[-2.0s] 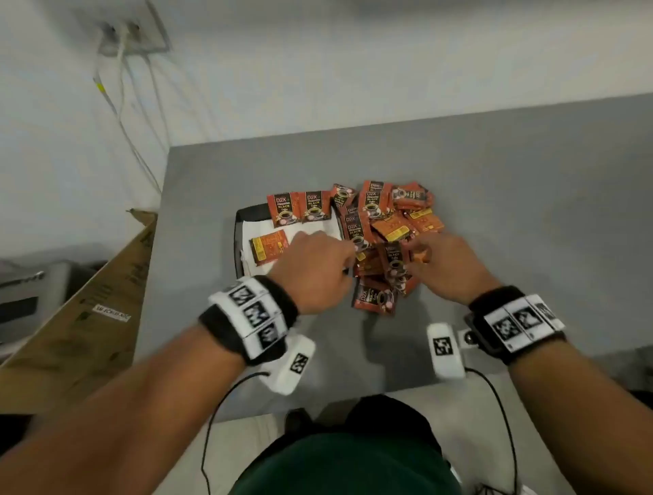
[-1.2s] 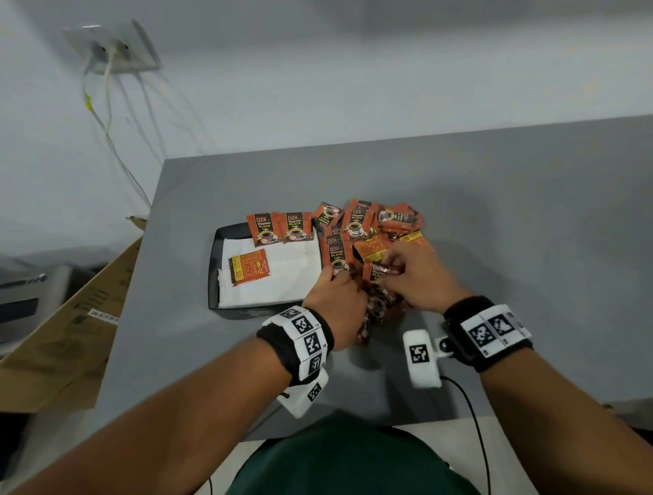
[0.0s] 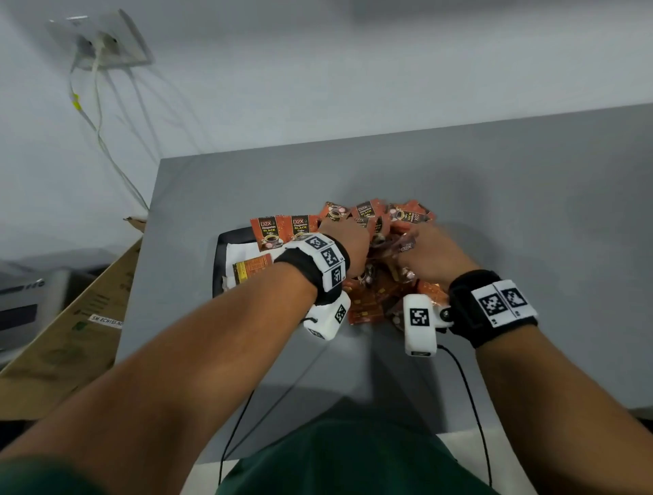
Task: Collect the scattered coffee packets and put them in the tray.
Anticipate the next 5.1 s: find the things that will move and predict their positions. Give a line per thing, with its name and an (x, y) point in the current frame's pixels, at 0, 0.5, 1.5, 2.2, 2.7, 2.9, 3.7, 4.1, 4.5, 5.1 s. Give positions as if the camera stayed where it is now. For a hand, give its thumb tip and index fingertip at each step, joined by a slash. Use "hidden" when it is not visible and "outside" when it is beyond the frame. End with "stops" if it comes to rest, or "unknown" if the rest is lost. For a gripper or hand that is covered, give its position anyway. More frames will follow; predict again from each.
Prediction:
bunch of orange coffee packets: (402, 243) (389, 230) (429, 203) (409, 208) (424, 222) (413, 246) (403, 245) (427, 252) (415, 245) (271, 292)
bunch of orange coffee packets: hidden hidden hidden (368, 247) (365, 254) (372, 253) (370, 253) (375, 252) (351, 220) (260, 298)
left hand: (358, 259)/(351, 242) (357, 256)/(367, 253) (357, 235)/(353, 237) (360, 237)/(364, 223) (375, 238)/(379, 231) (370, 244)/(364, 241) (368, 236)/(368, 221) (368, 243)/(377, 228) (345, 210)/(353, 197) (250, 304)/(261, 280)
right hand: (398, 259)/(392, 255) (381, 239)/(385, 239) (417, 213)/(416, 208) (406, 224)/(409, 206) (413, 237)/(408, 226) (403, 264)/(403, 253) (390, 261)/(398, 234) (414, 249)/(415, 232) (406, 240)/(403, 227) (289, 293)/(279, 283)

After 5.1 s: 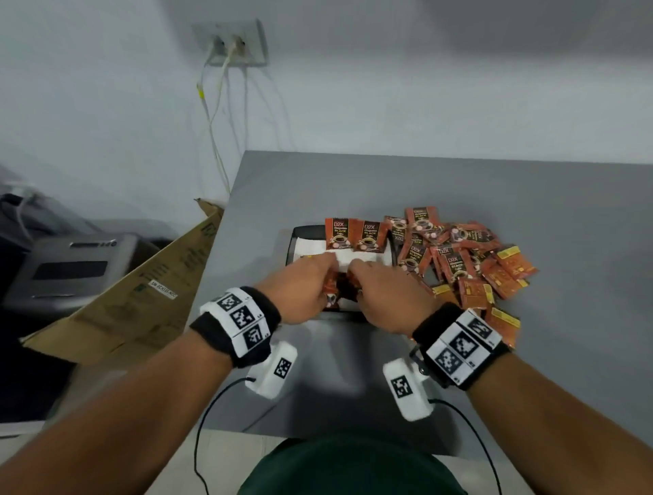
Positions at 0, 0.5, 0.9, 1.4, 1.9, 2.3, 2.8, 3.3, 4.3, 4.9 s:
bunch of orange coffee packets: (346, 286) (338, 307) (333, 309) (335, 311) (332, 309) (357, 307) stops
bunch of orange coffee packets: hidden hidden hidden hidden hidden hidden (470, 286) (474, 284) (493, 272) (464, 257)
left hand: (322, 294)/(334, 274) (328, 320)/(332, 295) (329, 316)/(329, 301) (328, 318)/(328, 306) (328, 320)/(332, 292) (398, 264)/(398, 255) (428, 290)/(429, 290) (435, 318)/(435, 296) (443, 317)/(447, 276) (443, 295)/(445, 291)
right hand: (360, 291)/(351, 280) (349, 326)/(343, 295) (344, 324)/(341, 296) (347, 327)/(345, 298) (345, 328)/(344, 292) (418, 266)/(414, 254) (472, 298)/(473, 285) (474, 302)/(476, 279) (483, 288)/(486, 279) (450, 276)/(466, 251)

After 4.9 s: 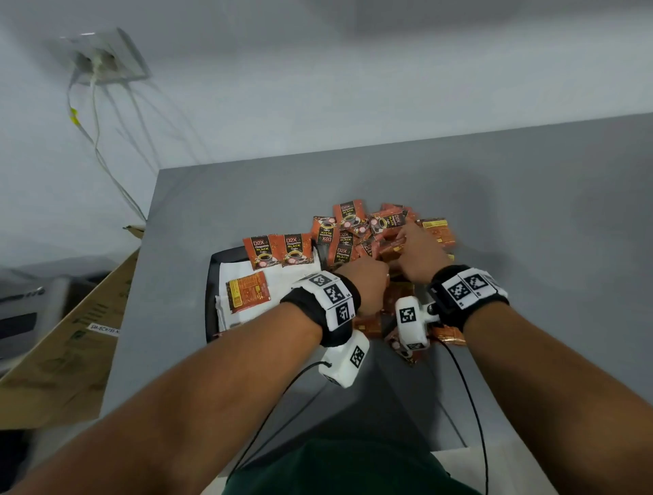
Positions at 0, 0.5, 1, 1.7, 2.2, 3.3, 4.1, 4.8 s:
bunch of orange coffee packets: (393, 248) (445, 220) (426, 224) (388, 212) (410, 213) (273, 281) (247, 328) (267, 327)
bunch of orange coffee packets: hidden (388, 257) (392, 249) (380, 255) (387, 256) (253, 281) hidden hidden
left hand: (373, 293)/(376, 289) (384, 246)/(378, 249) (374, 254)/(388, 218) (373, 250)/(370, 248) (373, 259)/(375, 235) (241, 289)/(249, 265) (263, 346)/(264, 295) (275, 314)/(282, 272)
right hand: (381, 270)/(395, 242) (430, 236)/(431, 227) (422, 244)/(434, 246) (393, 234)/(383, 224) (406, 226)/(407, 222) (293, 281)/(291, 271) (272, 350)/(275, 301) (301, 305)/(309, 252)

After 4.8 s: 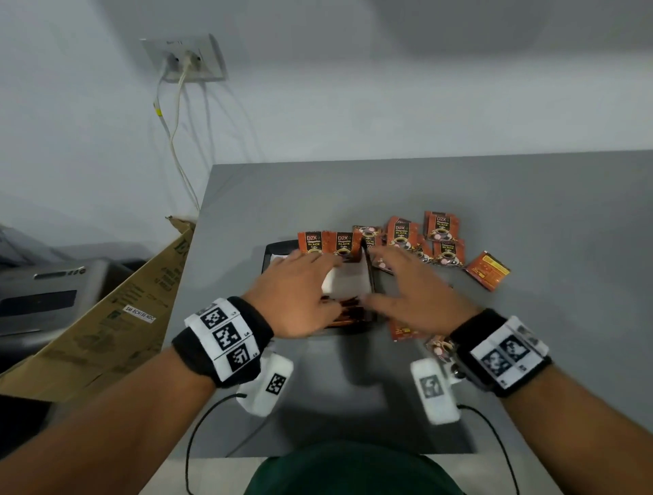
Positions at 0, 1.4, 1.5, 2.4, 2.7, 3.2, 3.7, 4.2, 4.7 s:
bunch of orange coffee packets: hidden (481, 327) (479, 321) (471, 226) (435, 213) (432, 211) (431, 211) (437, 210) (456, 219)
bunch of orange coffee packets: hidden (446, 313) (443, 306) (422, 249) (419, 257) (422, 272) (422, 273) (421, 263) (416, 255)
left hand: (337, 302)/(341, 264) (437, 314)/(438, 281) (439, 308)/(442, 279) (426, 244)/(419, 219) (418, 241)/(413, 240) (415, 268)/(413, 242) (416, 270)/(414, 242) (417, 255)/(416, 241) (408, 248)/(412, 239)
right hand: (360, 296)/(367, 248) (480, 350)/(489, 316) (478, 335)/(486, 310) (464, 242)/(470, 224) (436, 224)/(439, 219) (431, 228)/(439, 205) (431, 225)/(436, 218) (438, 226)/(444, 219) (451, 233)/(456, 222)

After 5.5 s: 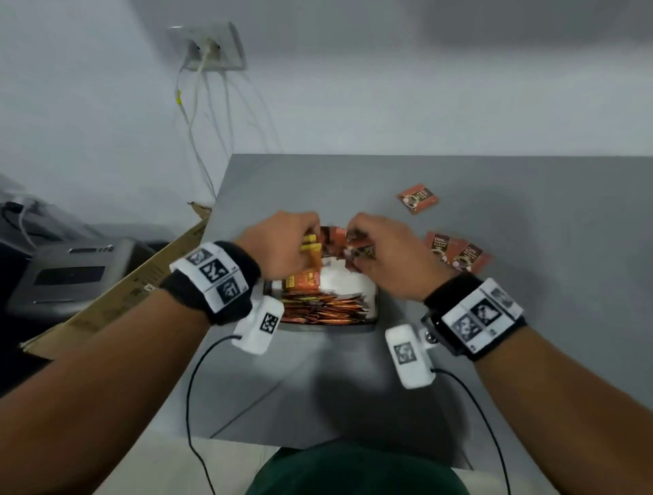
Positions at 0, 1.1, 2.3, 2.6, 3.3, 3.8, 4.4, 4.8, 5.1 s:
bunch of orange coffee packets: (357, 248) (328, 274) (342, 282) (345, 277) (349, 280) (364, 265) stops
bunch of orange coffee packets: (311, 251) (308, 292) (302, 286) (300, 279) (302, 271) hidden hidden hidden hidden
orange and black coffee packet: (469, 257) (469, 257) (469, 257) (469, 257) (469, 257) (473, 255) (478, 252) (488, 257) (498, 245)
left hand: (318, 261)/(318, 246) (298, 294)/(307, 284) (308, 298)/(311, 286) (312, 292)/(310, 279) (300, 276)/(304, 274) (365, 220)/(366, 217) (410, 267)/(411, 261) (417, 235)/(415, 229) (408, 238)/(406, 237)
right hand: (353, 260)/(348, 243) (349, 268)/(327, 274) (339, 289)/(352, 282) (335, 289)/(346, 273) (335, 278)/(351, 275) (437, 243)/(457, 252) (449, 271)/(470, 252) (473, 269)/(480, 255) (488, 259)/(498, 236)

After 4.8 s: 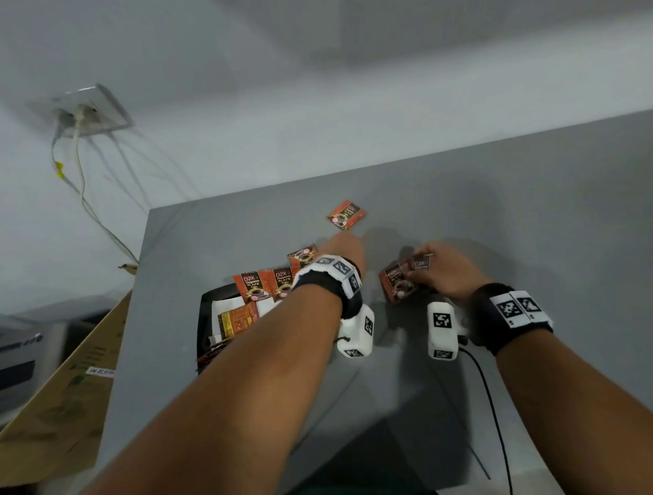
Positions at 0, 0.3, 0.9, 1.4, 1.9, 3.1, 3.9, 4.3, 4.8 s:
orange and black coffee packet: (418, 263) (423, 250) (392, 268) (380, 196) (334, 223) hidden hidden hidden hidden
orange and black coffee packet: (397, 283) (397, 283) (387, 277) (377, 213) hidden hidden hidden hidden hidden
left hand: (348, 257)/(347, 250) (339, 262)/(337, 262) (345, 279)/(339, 266) (365, 252)/(364, 244) (257, 261)/(250, 261) (226, 316)/(234, 305) (239, 342)/(236, 317) (246, 357)/(246, 333) (252, 392)/(254, 324)
right hand: (408, 278)/(412, 262) (419, 265)/(422, 241) (397, 281)/(399, 264) (373, 217)/(375, 204) (335, 231)/(335, 216) (257, 324)/(255, 311) (248, 345)/(245, 314) (247, 348)/(267, 317) (252, 392)/(270, 334)

